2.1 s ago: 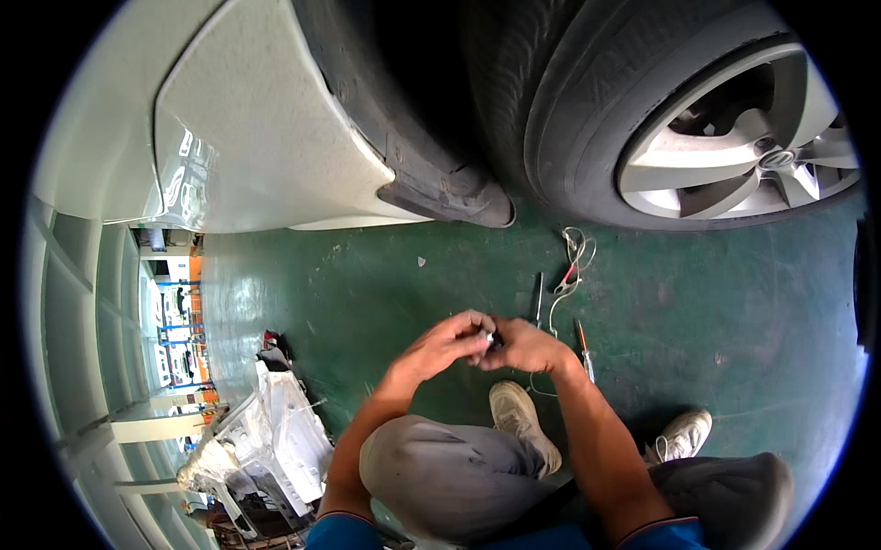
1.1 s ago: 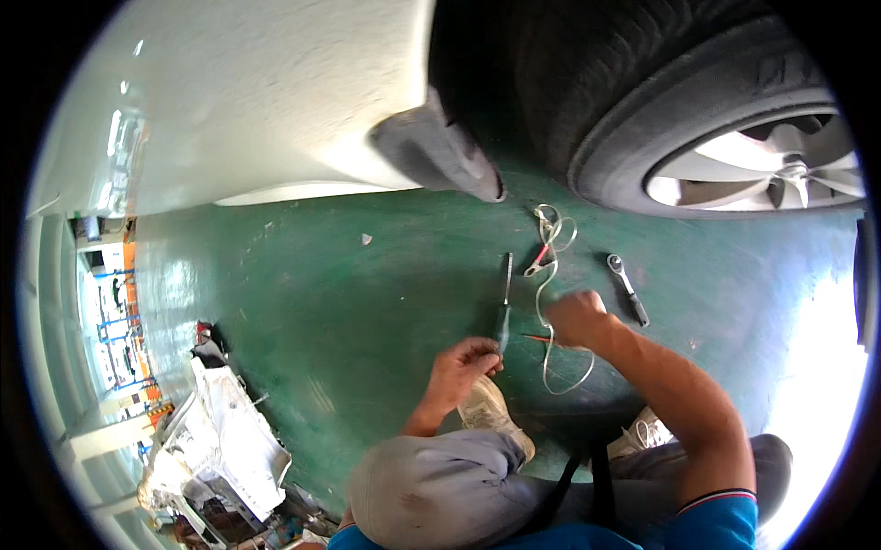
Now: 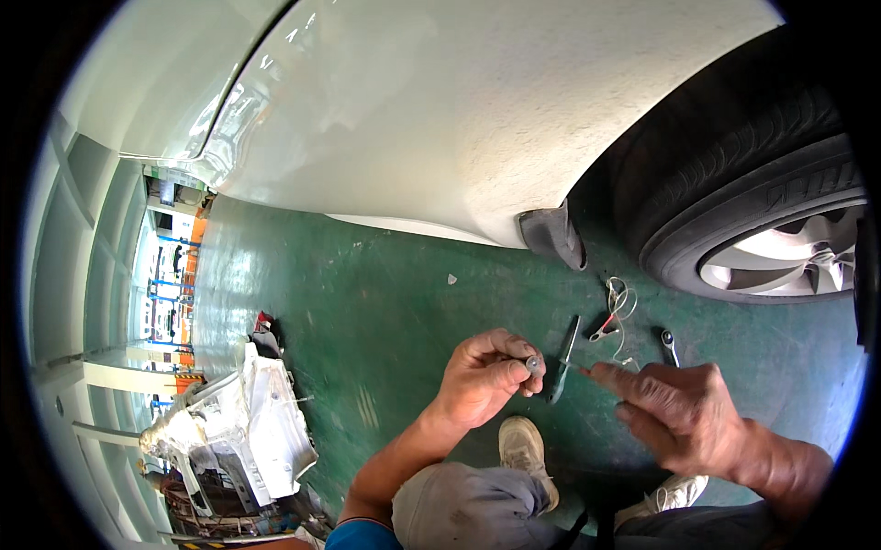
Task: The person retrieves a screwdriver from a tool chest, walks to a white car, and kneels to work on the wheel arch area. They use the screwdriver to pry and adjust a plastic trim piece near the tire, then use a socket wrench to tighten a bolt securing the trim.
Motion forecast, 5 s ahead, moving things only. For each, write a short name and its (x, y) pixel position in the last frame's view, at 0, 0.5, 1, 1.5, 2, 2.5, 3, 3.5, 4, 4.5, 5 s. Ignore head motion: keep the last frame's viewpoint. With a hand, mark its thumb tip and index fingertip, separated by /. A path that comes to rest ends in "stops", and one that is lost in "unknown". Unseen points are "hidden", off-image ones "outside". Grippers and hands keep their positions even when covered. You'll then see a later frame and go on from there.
orange circuit test probe with clip lead: (592, 374) (582, 387) (580, 379) (576, 382) (574, 380) (595, 389) (594, 364) (581, 364) (573, 367) (597, 356) (572, 368)
small metal socket with bolt: (530, 363) (537, 367) (536, 366) (533, 366) (533, 366) (539, 381) (520, 357) (523, 358) (523, 360) (511, 344) (514, 356)
left hand: (518, 370)/(524, 354) (521, 375)/(527, 351) (521, 377)/(527, 354) (520, 377)/(528, 353) (524, 375)/(526, 356) (532, 384)/(534, 378) (510, 366)/(518, 342) (509, 365)/(518, 343) (515, 364)/(522, 350) (501, 350)/(506, 333) (503, 364)/(512, 345)
right hand: (632, 412)/(607, 367) (620, 419)/(592, 376) (618, 415)/(592, 370) (613, 418)/(585, 373) (605, 416)/(582, 372) (612, 403)/(585, 389) (622, 393)/(595, 360) (605, 397)/(580, 359) (599, 397)/(572, 362) (624, 382)/(595, 349) (604, 398)/(574, 362)

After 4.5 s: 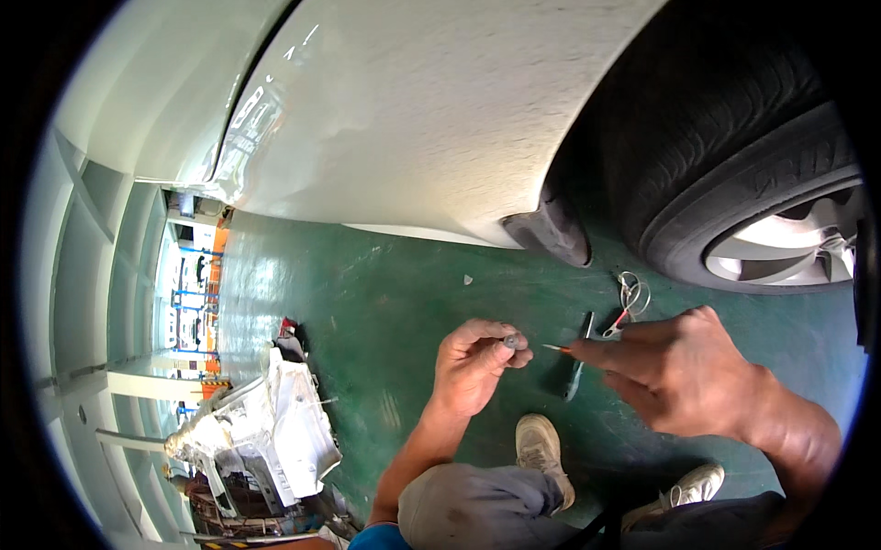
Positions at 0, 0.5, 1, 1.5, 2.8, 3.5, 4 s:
orange circuit test probe with clip lead: (575, 352) (553, 364) (545, 367) (580, 320) (576, 350) (559, 358) (541, 376)
small metal socket with bolt: (511, 342) (513, 354) (516, 358) (502, 343) (465, 339) (495, 356) (502, 362)
left hand: (501, 348)/(506, 331) (502, 361)/(510, 343) (508, 366)/(513, 348) (499, 351)/(496, 337) (469, 343)/(462, 335) (483, 345)/(502, 349) (490, 351)/(510, 350)
right hand: (617, 378)/(586, 345) (598, 394)/(565, 358) (590, 393)/(562, 362) (590, 350)/(579, 306) (594, 367)/(586, 339) (594, 379)/(579, 329) (573, 403)/(562, 354)

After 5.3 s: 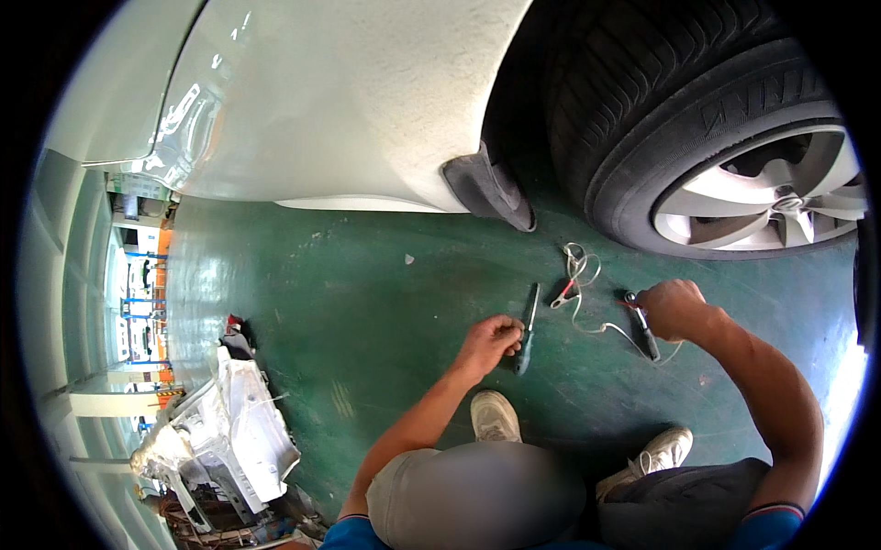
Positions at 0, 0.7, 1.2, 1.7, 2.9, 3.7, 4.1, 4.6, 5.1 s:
orange circuit test probe with clip lead: (639, 302) (607, 348) stops
green-handled screwdriver: (529, 331) (529, 331) (529, 331) (529, 331) (529, 331) (543, 358) (548, 384) (526, 354) (469, 277)
small metal socket with bolt: (523, 333) (549, 340) (566, 344) stops
left hand: (518, 329)/(521, 331) (548, 347)/(555, 345) (501, 295)/(494, 275) (474, 243)/(415, 186) (510, 271)/(510, 249) (440, 319)/(447, 306) (294, 325)/(298, 311) (135, 294)/(110, 258) unknown
right hand: (659, 320)/(650, 314) (628, 358)/(623, 353) (542, 234)/(541, 235) (505, 195)/(504, 188) (503, 306)/(504, 303) (538, 370)/(543, 361) (553, 382)/(567, 368) (584, 367)/(589, 357) (506, 285)/(505, 278)

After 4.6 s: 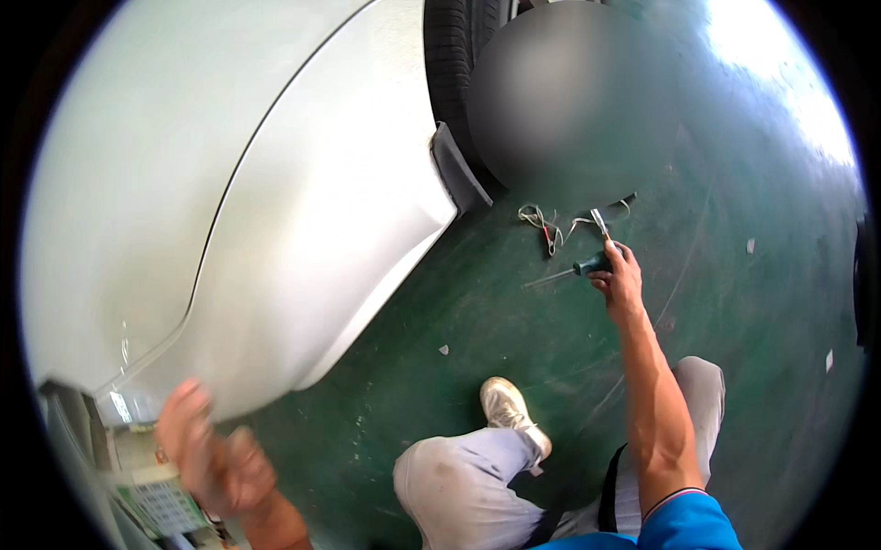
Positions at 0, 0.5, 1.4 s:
green-handled screwdriver: (574, 271) (493, 290) (455, 250)
right hand: (610, 243)/(607, 242) (517, 279)/(512, 281) (477, 252)/(466, 255)

